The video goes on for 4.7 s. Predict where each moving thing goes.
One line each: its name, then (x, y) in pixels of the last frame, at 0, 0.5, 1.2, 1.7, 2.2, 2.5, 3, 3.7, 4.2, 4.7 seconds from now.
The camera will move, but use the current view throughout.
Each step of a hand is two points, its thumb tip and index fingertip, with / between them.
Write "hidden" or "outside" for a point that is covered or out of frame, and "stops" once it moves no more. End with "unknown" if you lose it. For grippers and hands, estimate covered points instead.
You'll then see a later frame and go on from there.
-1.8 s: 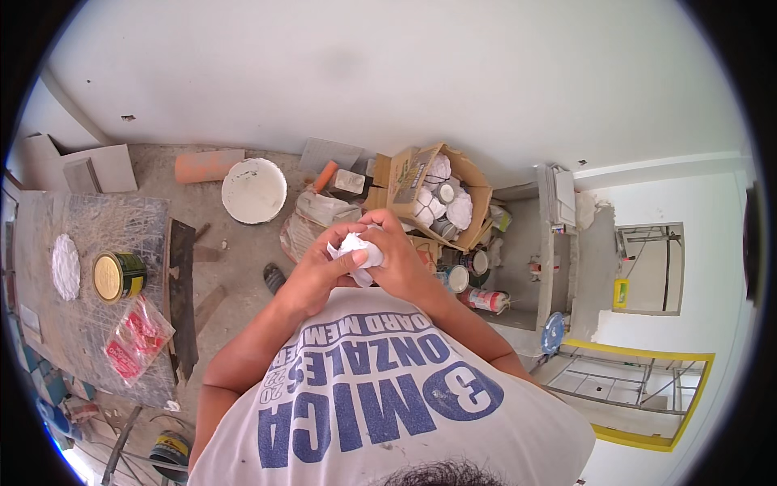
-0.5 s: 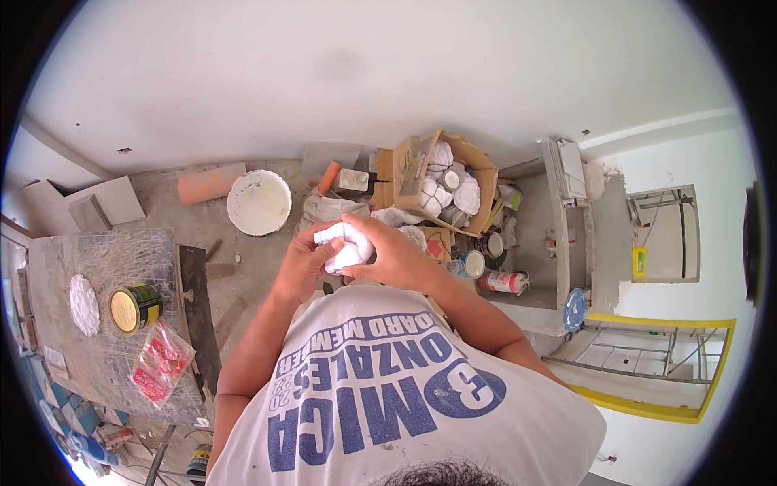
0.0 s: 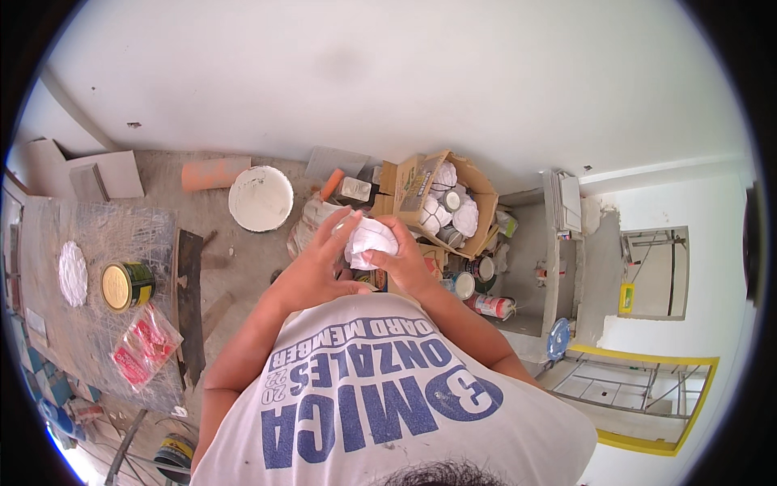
balled-up white cloth: (370, 243) (361, 256) (371, 242) (364, 241) (370, 260) (375, 261) (283, 260) (108, 281) (114, 304) (163, 325)
left hand: (369, 277)/(362, 220) (368, 279)/(369, 243) (372, 263)/(364, 230) (354, 237)/(362, 225) (365, 292)/(374, 243) (369, 275)/(371, 251) (266, 263)/(269, 259) (205, 370)/(196, 365) (161, 377)/(156, 355) (187, 315)/(159, 304)
right hand: (363, 256)/(368, 224) (378, 254)/(353, 234) (364, 265)/(373, 235) (359, 268)/(354, 229) (382, 255)/(377, 234) (387, 256)/(374, 239) (283, 290)/(273, 236) (112, 283)/(99, 281) (120, 309)/(105, 306) (204, 318)/(164, 320)

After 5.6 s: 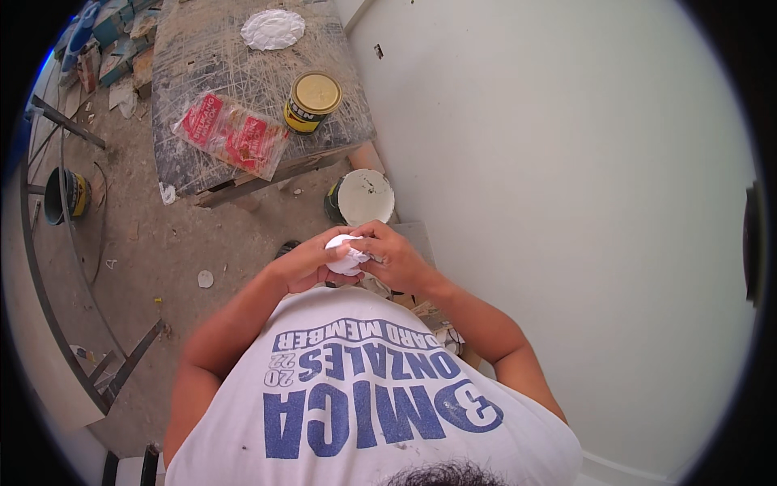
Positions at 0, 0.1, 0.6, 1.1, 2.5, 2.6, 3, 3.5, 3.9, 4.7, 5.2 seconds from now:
balled-up white cloth: (346, 254) (345, 255) (384, 275) (401, 323) (386, 184) (386, 172) (399, 169) (381, 166) (379, 177) (360, 165) (365, 160)
left hand: (353, 250)/(362, 240) (354, 245)/(360, 241) (397, 275)/(396, 263) (403, 338)/(408, 307) (391, 186)/(396, 174) (392, 171)/(396, 166) (391, 179)/(402, 143) (392, 180)/(396, 158) (391, 190)/(397, 165) (364, 182)/(378, 156) (373, 139)/(379, 153)
right hand: (361, 264)/(347, 246) (361, 265)/(349, 248) (380, 294)/(394, 259) (403, 335)/(410, 317) (408, 179)/(408, 171) (404, 164)/(404, 158) (431, 164)/(413, 171) (415, 160)/(398, 169) (410, 167)/(394, 170) (389, 156)/(374, 163) (382, 149)/(385, 155)

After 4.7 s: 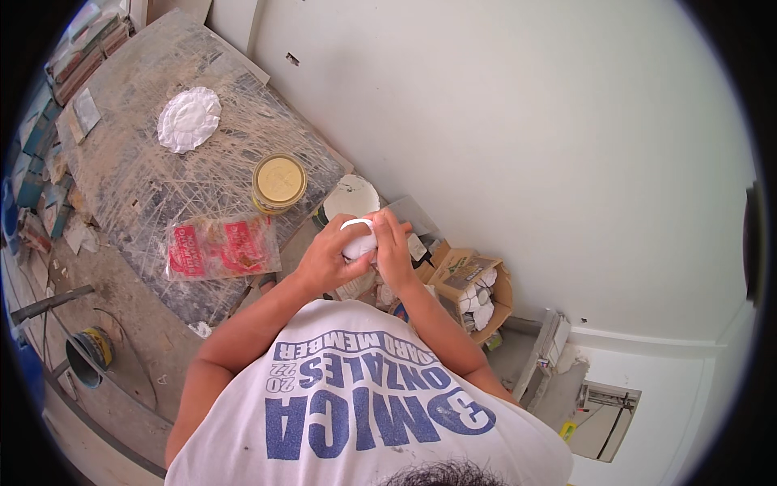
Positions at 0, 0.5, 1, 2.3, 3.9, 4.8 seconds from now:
balled-up white cloth: (358, 238) (365, 242) (347, 246) (340, 179) (362, 251) (495, 302)
left hand: (370, 255)/(371, 227) (363, 224)/(370, 224) (352, 229)/(365, 234) (288, 212)/(292, 199) (367, 271)/(369, 229) (470, 267)/(469, 277)
right hand: (378, 218)/(366, 224) (377, 232)/(377, 223) (356, 244)/(356, 226) (353, 167)/(338, 163) (378, 236)/(367, 232) (500, 307)/(496, 289)

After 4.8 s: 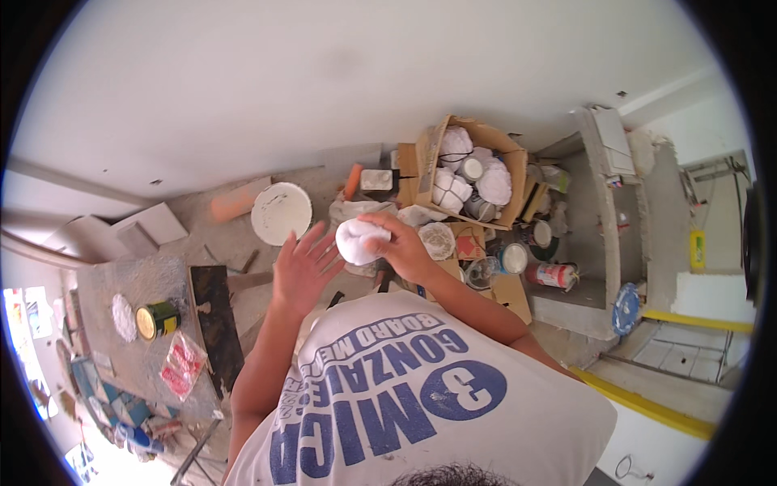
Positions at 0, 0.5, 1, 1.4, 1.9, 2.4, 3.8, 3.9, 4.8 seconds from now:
balled-up white cloth: (361, 241) (394, 203) (393, 200) (396, 206) (396, 202) (386, 197) (375, 209) (368, 215) (204, 308)
left hand: (291, 235)/(326, 229) (382, 192)/(379, 168) (399, 209)/(384, 185) (390, 193)/(388, 189) (402, 221)/(403, 188) (374, 195)/(365, 192) (351, 190)/(360, 196) (347, 196)/(355, 203) (190, 300)/(200, 298)
right hand: (367, 245)/(357, 219) (407, 196)/(380, 189) (411, 193)/(389, 183) (404, 223)/(390, 189) (396, 208)/(389, 187) (399, 208)/(397, 170) (384, 235)/(368, 201) (374, 242)/(358, 210) (222, 323)/(188, 324)

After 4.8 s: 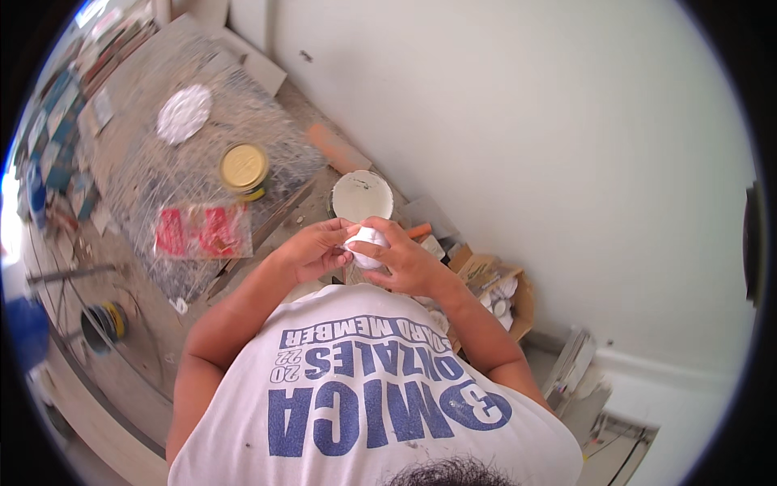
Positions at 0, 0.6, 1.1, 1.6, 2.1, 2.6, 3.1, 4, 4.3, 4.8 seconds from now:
balled-up white cloth: (367, 248) (266, 192) (292, 232) (350, 251) (350, 254) (357, 233) (394, 252) hidden hidden (430, 316)
left hand: (352, 223)/(357, 230) (233, 237)/(240, 223) (290, 272)/(269, 236) (327, 278)/(337, 260) (340, 279)/(355, 235) (345, 241)/(348, 224) (396, 233)/(401, 245) (499, 296)/(489, 292) (511, 307)/(501, 303) (433, 324)/(428, 313)
right hand: (369, 275)/(352, 248) (276, 202)/(270, 162) (322, 244)/(292, 201) (361, 266)/(341, 222) (363, 262)/(351, 227) (352, 245)/(358, 213) (385, 264)/(400, 238) (522, 316)/(524, 309) (533, 316)/(527, 316) (504, 304)/(501, 303)

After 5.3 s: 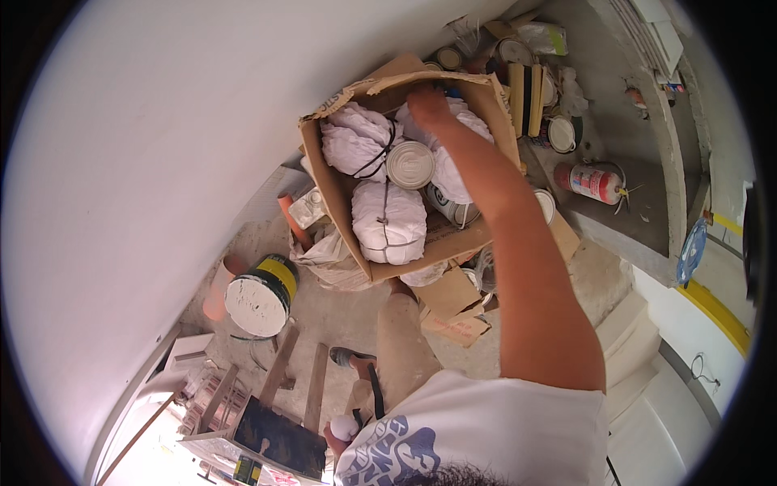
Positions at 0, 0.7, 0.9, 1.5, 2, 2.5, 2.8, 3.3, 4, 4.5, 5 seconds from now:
balled-up white cloth: (344, 426) (329, 414) (336, 413) (341, 418) (336, 414) (321, 402) (314, 389) (318, 398) (330, 422) (323, 438) (310, 434)
flat round white rag: (461, 156) (461, 156) (461, 149) (468, 129) (453, 148) (483, 162) (528, 207) (367, 397) (420, 399) (368, 444) (364, 395)
left hand: (324, 423)/(337, 419) (305, 410)/(320, 403) (315, 410)/(329, 406) (320, 414)/(335, 411) (316, 409)/(329, 406) (324, 400)/(318, 391) (318, 388)/(304, 374) (322, 370)/(332, 348) (323, 428)/(318, 396) (286, 445)/(300, 418) (303, 438)/(294, 412)
right hand: (416, 103)/(416, 100) (467, 164)/(465, 145) (457, 132)/(453, 118) (495, 162)/(495, 157) (463, 147)/(481, 127) (496, 176)/(506, 165) (548, 196)/(547, 179) (359, 372)/(354, 352) (425, 380)/(407, 352) (362, 435)/(343, 398) (363, 376)/(352, 347)

